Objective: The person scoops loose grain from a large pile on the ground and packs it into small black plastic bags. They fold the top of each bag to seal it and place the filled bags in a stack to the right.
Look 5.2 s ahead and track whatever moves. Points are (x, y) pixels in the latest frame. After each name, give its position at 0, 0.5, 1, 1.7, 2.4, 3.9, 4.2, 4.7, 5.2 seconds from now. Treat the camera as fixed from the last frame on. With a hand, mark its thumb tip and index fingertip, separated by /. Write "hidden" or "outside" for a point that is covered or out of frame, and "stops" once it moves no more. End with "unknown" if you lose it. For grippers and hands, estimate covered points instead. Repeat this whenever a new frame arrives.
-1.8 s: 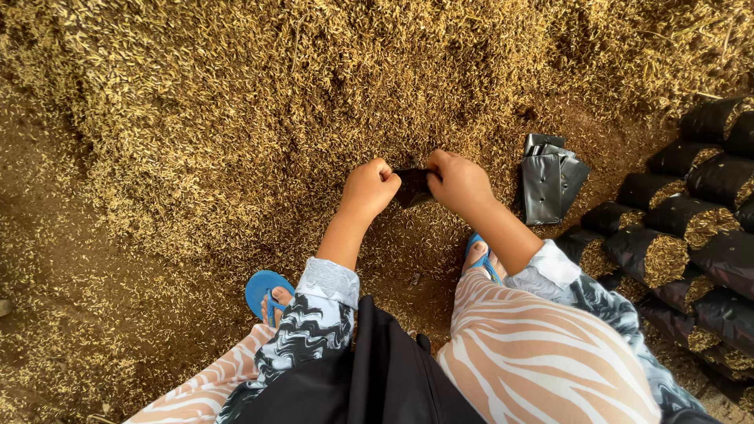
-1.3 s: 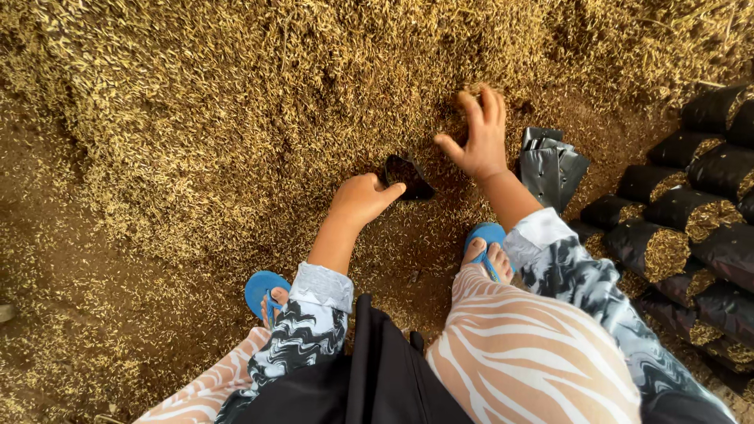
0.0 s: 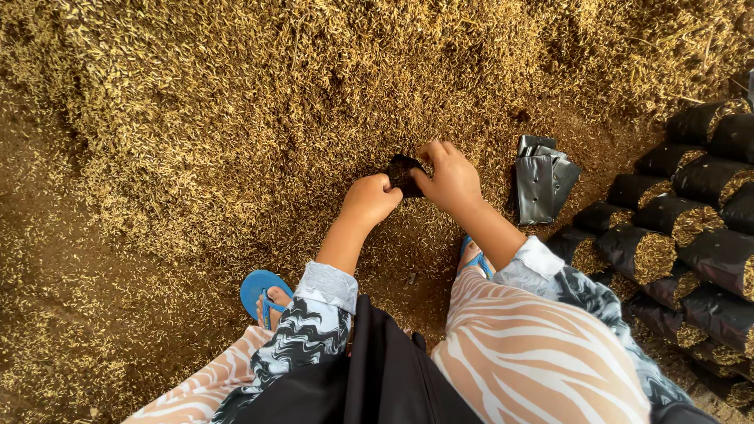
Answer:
small open black plastic bag of grain: (405, 177) (407, 181) (409, 184) (406, 182) (418, 176) (417, 180) (423, 172) (417, 176) (407, 182)
left hand: (397, 194)/(387, 199) (397, 195)/(385, 201) (395, 193)/(385, 199) (395, 189)/(389, 195) (406, 183)/(401, 185) (402, 194)/(393, 182) (407, 168)/(405, 170) (404, 160)/(402, 162) (399, 173)/(381, 166)
right hand: (414, 172)/(422, 154) (465, 77)/(501, 41) (449, 113)/(454, 97) (430, 206)/(407, 181) (434, 205)/(415, 185) (440, 187)/(440, 173) (421, 212)/(413, 177) (423, 199)/(414, 176) (448, 151)/(463, 127)

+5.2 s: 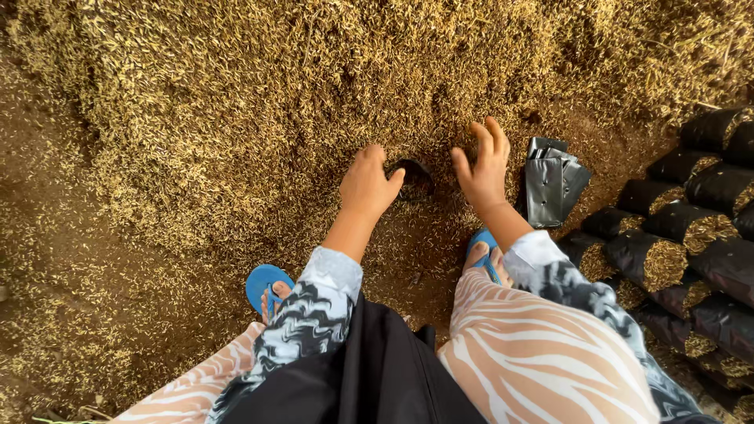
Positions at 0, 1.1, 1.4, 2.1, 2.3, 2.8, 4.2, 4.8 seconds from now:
left hand: (403, 170)/(384, 162) (398, 190)/(388, 197) (390, 166)/(377, 172) (388, 181)/(379, 182) (389, 176)/(381, 175) (394, 198)/(382, 194) (387, 178)/(385, 186) (388, 184)/(381, 191)
right hand: (452, 149)/(468, 125) (409, 171)/(405, 159) (422, 176)/(431, 161) (422, 185)/(435, 172) (425, 188)/(435, 185) (423, 186)/(434, 187) (418, 174)/(412, 163) (418, 213)/(398, 179)

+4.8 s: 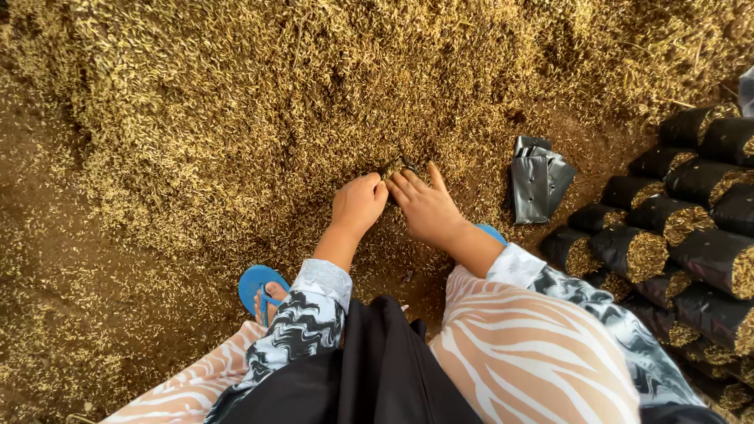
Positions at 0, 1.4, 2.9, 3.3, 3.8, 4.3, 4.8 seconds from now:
left hand: (382, 182)/(375, 190) (387, 187)/(376, 195) (387, 168)/(382, 165) (391, 180)/(372, 190) (391, 178)/(374, 191) (388, 184)/(375, 194) (382, 185)/(375, 186)
right hand: (412, 210)/(391, 177) (428, 143)/(426, 134) (396, 165)/(396, 156) (405, 179)/(423, 167) (429, 165)/(447, 144) (427, 157)/(423, 148) (412, 189)/(406, 167)

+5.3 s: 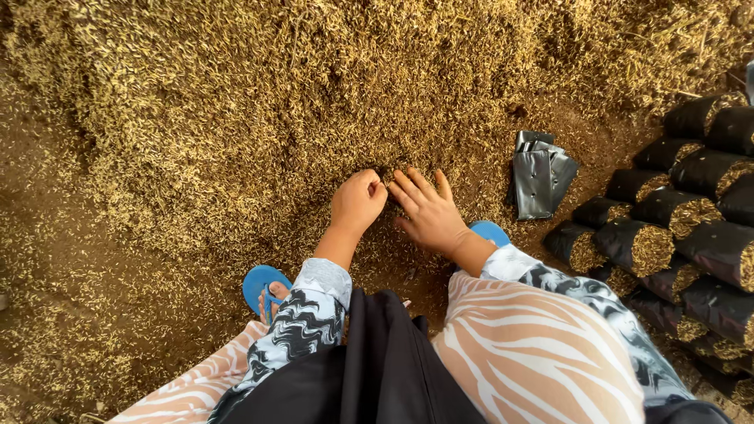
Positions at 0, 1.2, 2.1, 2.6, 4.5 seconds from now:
small open black plastic bag of grain: (396, 187) (399, 185) (405, 187) (380, 185) hidden
left hand: (382, 187)/(375, 189) (395, 179)/(383, 170) (395, 166)/(391, 162) (362, 159)/(366, 162) (483, 153)/(491, 160)
right hand: (399, 217)/(393, 182) (407, 204)/(413, 194) (417, 182)/(426, 167) (388, 206)/(388, 153) unknown

